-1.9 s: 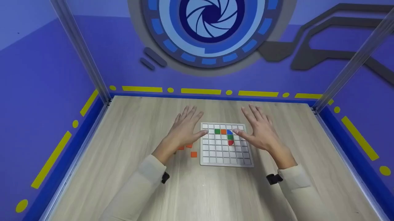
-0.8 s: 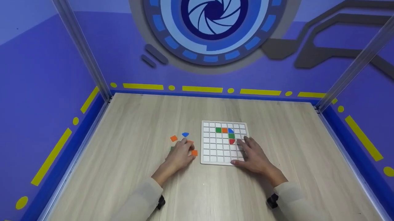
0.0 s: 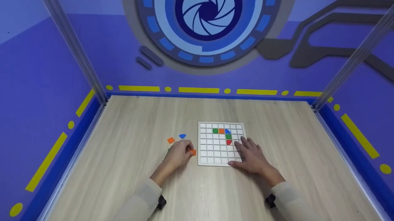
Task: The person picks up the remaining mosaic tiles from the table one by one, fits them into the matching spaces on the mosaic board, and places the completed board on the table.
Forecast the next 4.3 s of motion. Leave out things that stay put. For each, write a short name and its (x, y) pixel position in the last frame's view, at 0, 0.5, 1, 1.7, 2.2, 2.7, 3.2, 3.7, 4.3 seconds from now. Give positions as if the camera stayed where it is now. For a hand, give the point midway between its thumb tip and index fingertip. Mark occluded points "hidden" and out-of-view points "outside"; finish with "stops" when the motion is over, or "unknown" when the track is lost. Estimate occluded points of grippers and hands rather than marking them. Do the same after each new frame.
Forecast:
orange square tile: (193, 152) (215, 141) (223, 142) stops
blue quarter-circle tile: (182, 136) (182, 136) (182, 136) (182, 136) (182, 136) (182, 136) (183, 136) (208, 138) (217, 141)
left hand: (196, 153) (217, 141) (224, 141) (224, 144) (197, 135) (185, 137) (186, 137) (209, 138) (218, 142)

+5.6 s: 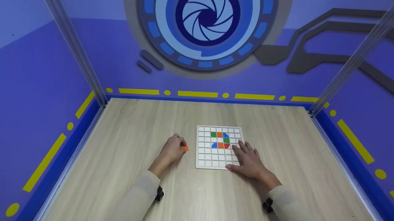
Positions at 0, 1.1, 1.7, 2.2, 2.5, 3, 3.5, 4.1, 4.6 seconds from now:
orange square tile: (185, 148) (215, 151) stops
orange square tile: (177, 150) (177, 150) (177, 150) (177, 150) (177, 151) (177, 151) (187, 148) (214, 155) (215, 157)
left hand: (188, 150) (218, 151) (217, 152) (208, 151) (188, 147) (181, 154) (191, 151) (218, 155) (218, 158)

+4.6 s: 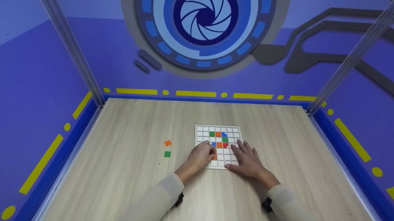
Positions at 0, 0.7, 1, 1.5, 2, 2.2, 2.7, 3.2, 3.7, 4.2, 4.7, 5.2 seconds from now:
orange square tile: (167, 143) (168, 143) (168, 143) (172, 141) (206, 145) (215, 150) (220, 155) stops
left hand: (217, 157) (178, 144) (172, 145) (177, 144) (211, 147) (219, 151) (223, 155) (224, 158) (217, 155) (220, 156) (216, 154) (184, 149)

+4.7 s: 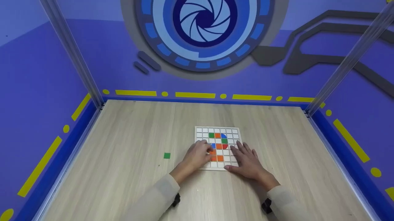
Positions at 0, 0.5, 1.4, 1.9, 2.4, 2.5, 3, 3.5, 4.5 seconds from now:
green square tile: (167, 156) (167, 156) (168, 155) (188, 147) (218, 151) (221, 152) (227, 158) stops
left hand: (215, 155) (183, 150) (171, 157) (189, 148) (221, 151) (223, 152) (229, 157) (228, 159) (227, 159)

